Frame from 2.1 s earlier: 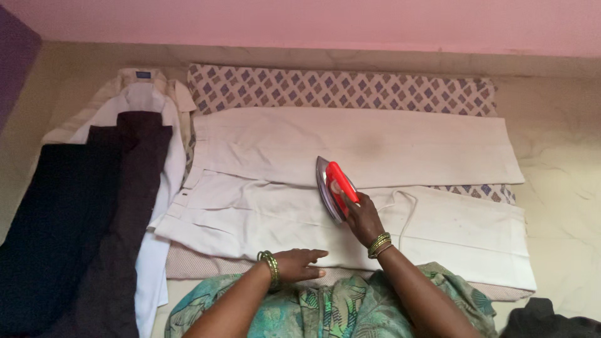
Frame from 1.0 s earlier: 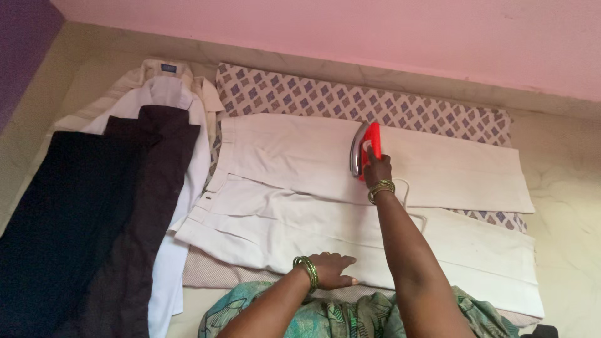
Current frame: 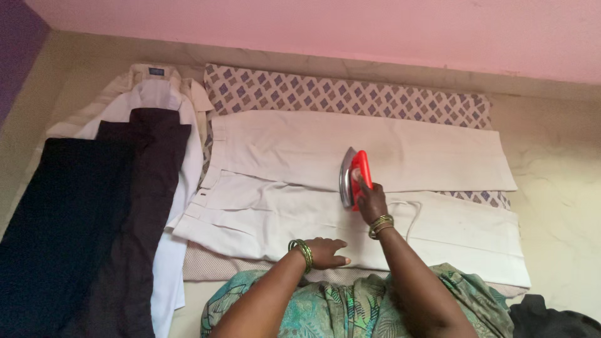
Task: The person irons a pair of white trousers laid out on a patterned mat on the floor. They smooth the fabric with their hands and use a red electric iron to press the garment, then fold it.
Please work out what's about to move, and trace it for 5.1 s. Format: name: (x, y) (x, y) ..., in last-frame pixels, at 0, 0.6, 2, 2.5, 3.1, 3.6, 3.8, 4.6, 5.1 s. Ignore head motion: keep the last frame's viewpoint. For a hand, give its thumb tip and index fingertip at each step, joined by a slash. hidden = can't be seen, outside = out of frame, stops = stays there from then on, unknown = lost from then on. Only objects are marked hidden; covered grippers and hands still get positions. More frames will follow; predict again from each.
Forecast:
red electric iron: (355, 177) (333, 185) (379, 231) (354, 239) (343, 239) (291, 247) (299, 246) (371, 253) (419, 241)
left hand: (347, 262)/(344, 244) (348, 261)/(338, 266) (328, 216)/(319, 201) (327, 215)/(319, 201) (313, 210)/(306, 196) (304, 214)/(296, 201) (292, 207)/(287, 197) (306, 252)/(297, 240) (311, 271)/(303, 251)
right hand: (361, 198)/(359, 175) (338, 208)/(336, 185) (378, 255)/(383, 232) (366, 265)/(374, 233) (361, 253)/(360, 233) (304, 250)/(295, 230) (318, 252)/(306, 234) (398, 256)/(386, 239) (443, 247)/(443, 234)

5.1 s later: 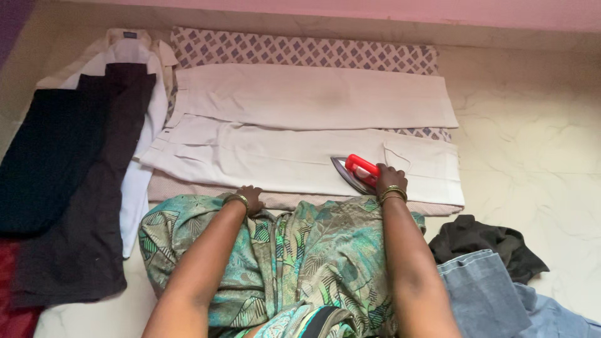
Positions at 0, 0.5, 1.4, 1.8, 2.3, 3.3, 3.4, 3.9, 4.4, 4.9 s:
red electric iron: (358, 173) (313, 168) (386, 160) (385, 160) (336, 169) (431, 188) (427, 187) (418, 172) (443, 166) (449, 193)
left hand: (264, 205)/(260, 190) (270, 209)/(270, 187) (270, 210)/(269, 191) (268, 209)/(268, 190) (270, 209)/(268, 194) (271, 212)/(270, 198) stops
right hand: (377, 175)/(379, 165) (315, 192)/(311, 167) (374, 169)/(382, 157) (371, 167)/(377, 162) (341, 194)/(337, 182) (426, 208)/(428, 193) (423, 208)/(425, 193) (415, 187)/(418, 172) (439, 175)/(445, 164) (444, 202)/(453, 189)

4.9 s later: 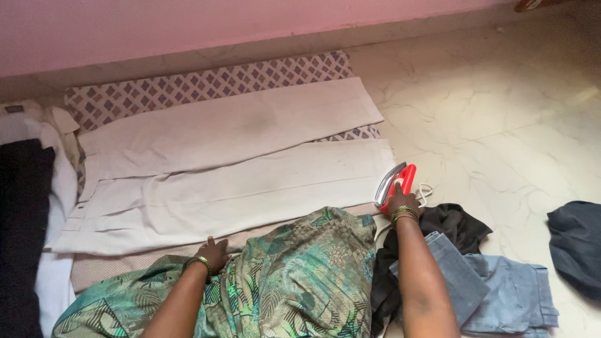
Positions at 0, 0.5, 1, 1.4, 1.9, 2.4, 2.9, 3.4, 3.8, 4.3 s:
red electric iron: (395, 186) (393, 194) (390, 202) (409, 192) (422, 211) (416, 209) (415, 206) (379, 174) (371, 178) (365, 186)
white trousers: (227, 167) (227, 167) (227, 167) (227, 167) (227, 167) (240, 161) (231, 169) (223, 170) (213, 172) (213, 172)
left hand: (230, 257)/(226, 242) (232, 253)/(229, 242) (231, 253)/(228, 244) (236, 246)/(234, 238) (311, 205)/(315, 204) (355, 213)/(359, 212) (320, 162)/(310, 148) (290, 171)/(271, 166) (287, 180)/(271, 173) (279, 218)/(277, 202)
right hand: (393, 196)/(398, 181) (389, 201)/(408, 185) (392, 198)/(400, 205) (406, 207)/(416, 210) (408, 226)/(425, 220) (403, 229)/(420, 223) (404, 226)/(419, 220) (373, 195)/(381, 190) (367, 201)/(374, 191) (385, 256)/(394, 243)

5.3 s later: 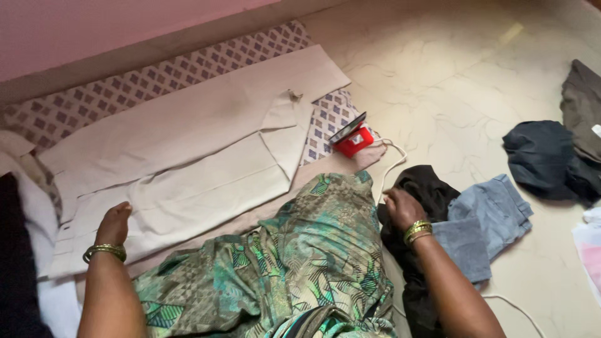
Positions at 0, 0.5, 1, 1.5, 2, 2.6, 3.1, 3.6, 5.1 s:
white trousers: (193, 161) (193, 161) (207, 162) (207, 168) (197, 176) (197, 173) (194, 165) (199, 182) (202, 164)
left hand: (132, 206)/(131, 205) (97, 244)/(103, 256) (97, 248)/(101, 260) (60, 246)/(65, 248) (44, 254)/(48, 258) (40, 254)/(42, 257) (29, 255)/(35, 254) (29, 276)/(34, 270) (99, 224)/(87, 232)
right hand: (386, 199)/(385, 194) (300, 180)/(300, 170) (291, 174)/(291, 161) (269, 172)/(271, 153) (271, 156)/(276, 139) (271, 132)/(275, 119) (342, 105)/(356, 83) (402, 113)/(416, 92) (267, 157)/(267, 147)

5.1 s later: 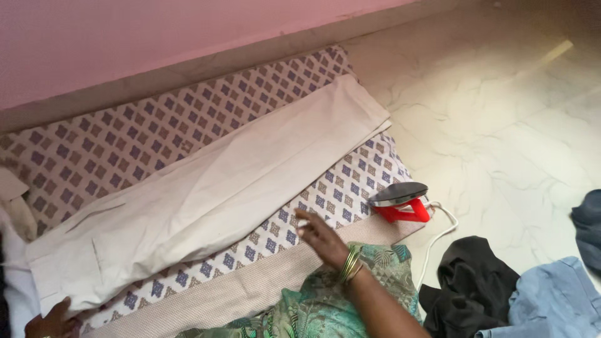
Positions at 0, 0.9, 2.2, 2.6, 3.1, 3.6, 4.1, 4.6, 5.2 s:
white trousers: (207, 202) (248, 200) (237, 205) (232, 214) (226, 216) (224, 215) (221, 226) stops
left hand: (74, 288)/(58, 295) (232, 277)/(221, 264) (217, 268)/(202, 244) (198, 260)/(181, 246) (196, 276)/(175, 260) (193, 279)/(175, 261) (145, 264)/(143, 244) (187, 269)/(195, 247) (186, 270)/(181, 247)
right hand: (297, 232)/(296, 211) (278, 257)/(270, 241) (230, 269)/(221, 234) (237, 254)/(225, 234) (210, 264)/(213, 227) (221, 252)/(217, 222) (262, 250)/(229, 233) (214, 260)/(198, 242) (216, 268)/(208, 244)

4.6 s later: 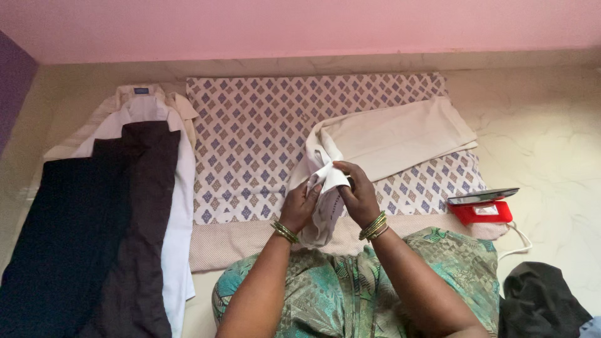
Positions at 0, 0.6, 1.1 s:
left hand: (319, 184)/(320, 178) (315, 186)/(316, 169) (323, 193)/(310, 165)
right hand: (341, 183)/(337, 164) (340, 189)/(340, 170) (332, 196)/(319, 183)

